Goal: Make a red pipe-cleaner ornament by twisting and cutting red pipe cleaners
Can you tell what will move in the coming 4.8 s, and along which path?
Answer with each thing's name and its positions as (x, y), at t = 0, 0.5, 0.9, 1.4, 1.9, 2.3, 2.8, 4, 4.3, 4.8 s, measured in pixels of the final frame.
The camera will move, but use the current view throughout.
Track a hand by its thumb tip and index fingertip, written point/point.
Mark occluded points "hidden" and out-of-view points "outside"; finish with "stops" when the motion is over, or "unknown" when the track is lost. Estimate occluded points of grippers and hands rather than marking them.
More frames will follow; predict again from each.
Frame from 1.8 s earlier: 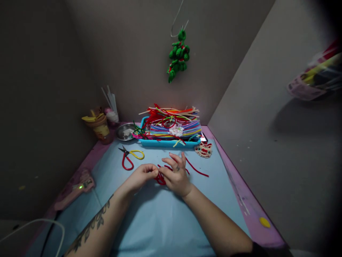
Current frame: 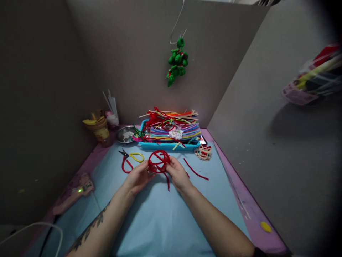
red pipe-cleaner ball ornament: (159, 161) (157, 163) (160, 169) (159, 171) (156, 172) (153, 164) (155, 166) (151, 165) (154, 171) (158, 167)
left hand: (150, 161)/(151, 161) (151, 162)/(151, 166) (157, 166)/(157, 170) (159, 166)/(159, 168) (155, 165)/(153, 169) (146, 159)/(144, 163) (148, 161)/(149, 161) (144, 162)/(143, 163) (153, 166)/(152, 169) (158, 170)/(157, 169)
right hand: (164, 163)/(163, 159) (171, 164)/(168, 163) (163, 169)/(161, 171) (163, 168)/(160, 171) (160, 172)/(157, 171) (165, 167)/(161, 164) (163, 172)/(159, 170) (168, 169)/(163, 172) (166, 168)/(163, 168) (160, 171)/(159, 175)

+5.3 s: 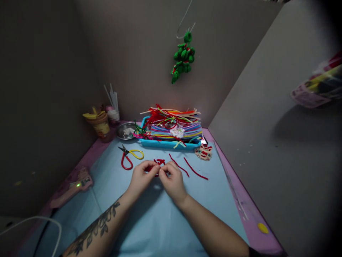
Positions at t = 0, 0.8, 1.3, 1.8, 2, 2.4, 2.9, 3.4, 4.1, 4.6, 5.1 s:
red pipe-cleaner ball ornament: (159, 166) (159, 168) (161, 175) (159, 174) (158, 179) (159, 183) (162, 172) (159, 175) (160, 174) (159, 182) (160, 178)
left hand: (160, 167)/(159, 168) (158, 167)/(158, 170) (160, 171)/(158, 176) (159, 169)/(157, 174) (159, 171)/(157, 175) (159, 174)/(156, 177) (162, 173)/(161, 177) (159, 168)/(158, 172) (159, 171)/(158, 177) (160, 170)/(158, 174) (162, 172)/(160, 177)
right hand: (162, 169)/(161, 176) (163, 169)/(159, 170) (164, 170)/(158, 169) (164, 171)/(159, 171) (163, 170)/(159, 169) (164, 175)/(157, 174) (163, 167)/(162, 172) (164, 168)/(161, 167) (162, 170)/(161, 171) (162, 170)/(159, 170) (164, 168)/(162, 171)

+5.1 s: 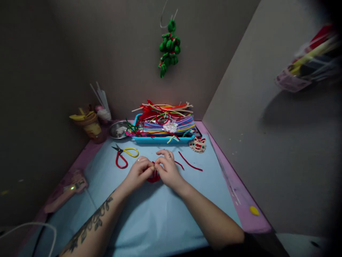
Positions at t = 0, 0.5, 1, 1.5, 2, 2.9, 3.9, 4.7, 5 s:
red pipe-cleaner ball ornament: (154, 174) (151, 175) (152, 178) (152, 177) (150, 160) (149, 162) (149, 172) (147, 162) (147, 165)
left hand: (154, 168)/(153, 173) (150, 165)/(149, 169) (155, 168)/(152, 174) (150, 162)/(153, 166) (142, 155)/(142, 157) (145, 156)/(145, 160) (150, 164)/(150, 163) (139, 154)/(139, 154) (142, 157)/(141, 156)
right hand: (157, 165)/(155, 168) (158, 163)/(154, 163) (155, 166)/(154, 170) (157, 163)/(159, 167) (158, 156)/(155, 157) (157, 159)/(157, 157) (156, 169)/(155, 173) (158, 160)/(156, 156) (155, 163)/(154, 156)

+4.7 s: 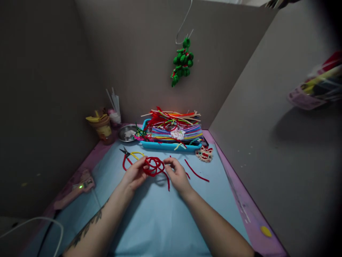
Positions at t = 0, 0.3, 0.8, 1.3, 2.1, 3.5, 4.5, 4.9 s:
red pipe-cleaner ball ornament: (154, 166) (155, 169) (158, 175) (157, 171) (161, 169) (159, 171) (160, 176) (161, 176)
left hand: (147, 158)/(147, 158) (150, 161)/(150, 160) (153, 165)/(153, 162) (156, 165)/(154, 161) (160, 166)/(156, 161) (159, 167)/(152, 164) (159, 169)/(154, 167) (161, 170)/(154, 170)
right hand: (166, 165)/(164, 161) (163, 168)/(162, 161) (166, 175)/(162, 164) (166, 165)/(165, 166) (163, 171)/(162, 176) (160, 175)/(160, 179) (163, 171)/(158, 170) (164, 170)/(161, 173)

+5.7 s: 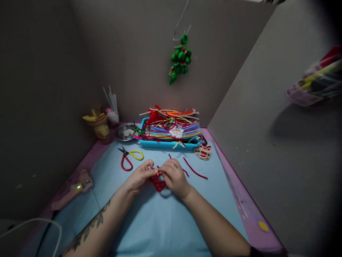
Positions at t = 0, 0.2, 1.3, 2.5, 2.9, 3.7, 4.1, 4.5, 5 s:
red pipe-cleaner ball ornament: (159, 180) (159, 178) (160, 174) (161, 171) (159, 178) (158, 182) (160, 178) (158, 170) (157, 167)
left hand: (159, 170)/(152, 168) (160, 169)/(152, 169) (159, 171)/(157, 175) (160, 176)/(162, 182) (158, 167)/(151, 165) (161, 171)/(154, 168) (160, 171)/(156, 173) (158, 178)/(162, 183) (151, 161)/(148, 160)
right hand: (163, 172)/(158, 174) (163, 169)/(161, 173) (161, 168)/(161, 173) (161, 170)/(162, 174) (164, 166)/(161, 165) (162, 170)/(159, 172) (160, 169)/(162, 175) (160, 171)/(161, 176) (163, 160)/(161, 164)

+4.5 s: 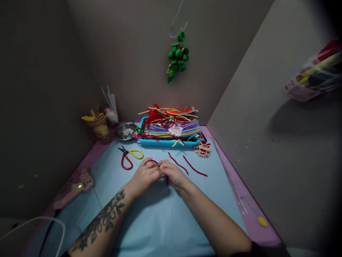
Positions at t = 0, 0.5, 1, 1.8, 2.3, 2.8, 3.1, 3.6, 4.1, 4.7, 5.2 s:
red pipe-cleaner ball ornament: (158, 168) (157, 165) (159, 166) (162, 165) (161, 169) (155, 164) (157, 165) (158, 167) (157, 167) (151, 163) (154, 168)
left hand: (157, 176)/(162, 181) (150, 160)/(148, 159) (152, 163)/(149, 159) (154, 163)/(154, 161) (153, 162)/(156, 161) (152, 161)/(151, 161) (154, 164)/(153, 161) (156, 163)/(156, 162) (155, 162)/(156, 165) (145, 159)/(142, 161) (149, 161)/(147, 164)
right hand: (159, 169)/(161, 175) (162, 159)/(161, 162) (164, 157)/(163, 160) (166, 159)/(165, 155) (164, 159)/(164, 160) (168, 162)/(166, 159) (159, 167)/(157, 167) (164, 163)/(161, 165) (161, 168)/(157, 170) (167, 161)/(163, 164) (165, 166)/(160, 163)

